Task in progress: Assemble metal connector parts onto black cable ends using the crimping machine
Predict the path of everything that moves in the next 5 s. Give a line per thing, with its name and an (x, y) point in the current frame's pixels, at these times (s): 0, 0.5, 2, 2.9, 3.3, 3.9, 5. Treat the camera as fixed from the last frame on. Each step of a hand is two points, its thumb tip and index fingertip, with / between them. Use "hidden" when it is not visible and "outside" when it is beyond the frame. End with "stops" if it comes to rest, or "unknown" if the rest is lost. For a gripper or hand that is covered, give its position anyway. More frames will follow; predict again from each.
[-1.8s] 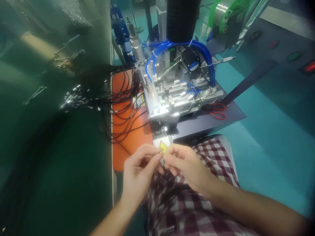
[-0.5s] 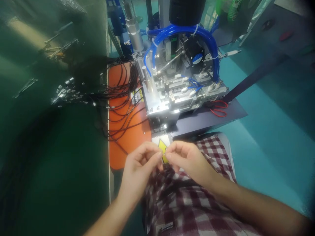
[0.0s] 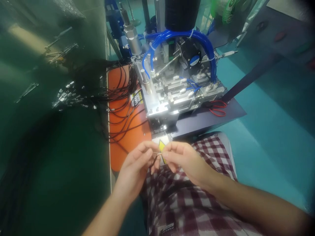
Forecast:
small metal connector with thin wires: (158, 154) (161, 165) (160, 171) (161, 164) (162, 162) (163, 161) (162, 158)
left hand: (154, 148)/(160, 150) (160, 166)/(166, 170) (160, 168)/(160, 168) (161, 157)/(161, 163) (160, 155)/(160, 163) (158, 157)/(159, 164) (161, 157)/(160, 166)
right hand: (163, 156)/(168, 162) (159, 168)/(163, 169) (162, 171)/(166, 174) (169, 162)/(168, 170) (168, 160)/(170, 168) (170, 159)/(172, 165) (164, 154)/(170, 161)

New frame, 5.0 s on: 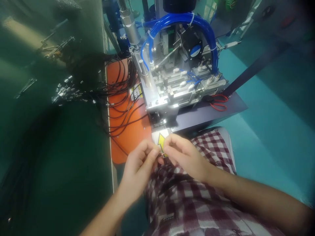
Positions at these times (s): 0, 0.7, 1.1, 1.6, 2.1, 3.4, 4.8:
small metal connector with thin wires: (161, 150) (161, 150) (162, 151) (163, 150) (163, 149) (161, 149) (168, 153)
left hand: (160, 149)/(159, 158) (159, 149)/(160, 153) (160, 152)/(162, 155) (161, 153)/(163, 152) (163, 152)/(164, 152) (162, 151)/(157, 143) (162, 161)/(165, 151)
right hand: (163, 147)/(169, 153) (167, 148)/(165, 153) (166, 150)/(167, 154) (168, 147)/(169, 154) (167, 149)/(167, 152) (165, 146)/(168, 150) (173, 148)/(174, 152)

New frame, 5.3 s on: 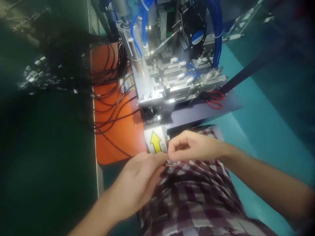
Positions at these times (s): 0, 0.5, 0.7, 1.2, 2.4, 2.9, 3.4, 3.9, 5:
small metal connector with thin wires: (168, 164) (161, 172) (158, 168) (158, 157) (153, 124) (152, 127) (153, 127) (151, 127) (152, 123)
left hand: (159, 171)/(169, 159) (165, 177)/(164, 176) (161, 175)/(159, 176) (157, 157)/(153, 162) (153, 123)/(150, 128) (153, 124)/(149, 131) (151, 125)/(149, 131) (152, 126)/(150, 133) (156, 124)/(153, 125)
right hand: (172, 159)/(175, 164) (157, 161)/(159, 167) (153, 161)/(153, 162) (151, 154)/(153, 151) (157, 123)/(157, 123) (154, 126)/(155, 127) (157, 126)/(157, 130) (153, 127)/(154, 129) (155, 118)/(156, 123)

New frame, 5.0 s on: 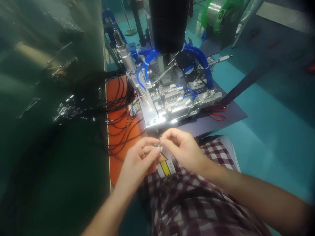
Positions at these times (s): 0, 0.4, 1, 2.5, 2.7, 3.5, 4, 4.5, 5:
small metal connector with thin wires: (159, 146) (162, 137) stops
left hand: (162, 147)/(160, 146) (161, 141)/(159, 144) (156, 141)/(161, 138) (151, 141)/(160, 139) stops
right hand: (161, 141)/(162, 146) (165, 141)/(165, 142) (168, 134)/(170, 138) (167, 136)/(168, 139) (167, 136)/(168, 139) (168, 135)/(169, 136) stops

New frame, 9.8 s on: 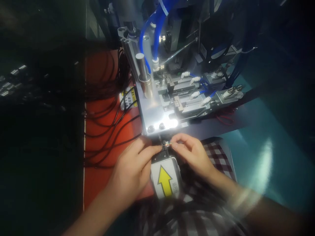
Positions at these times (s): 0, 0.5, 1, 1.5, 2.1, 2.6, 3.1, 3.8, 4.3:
right hand: (171, 144)/(172, 148) (172, 143)/(174, 148) (173, 142)/(173, 146) (173, 141)/(173, 146) (173, 138)/(172, 142) (172, 140)/(172, 145) (174, 139)/(173, 142) (169, 143)/(169, 146) (174, 141)/(173, 146)

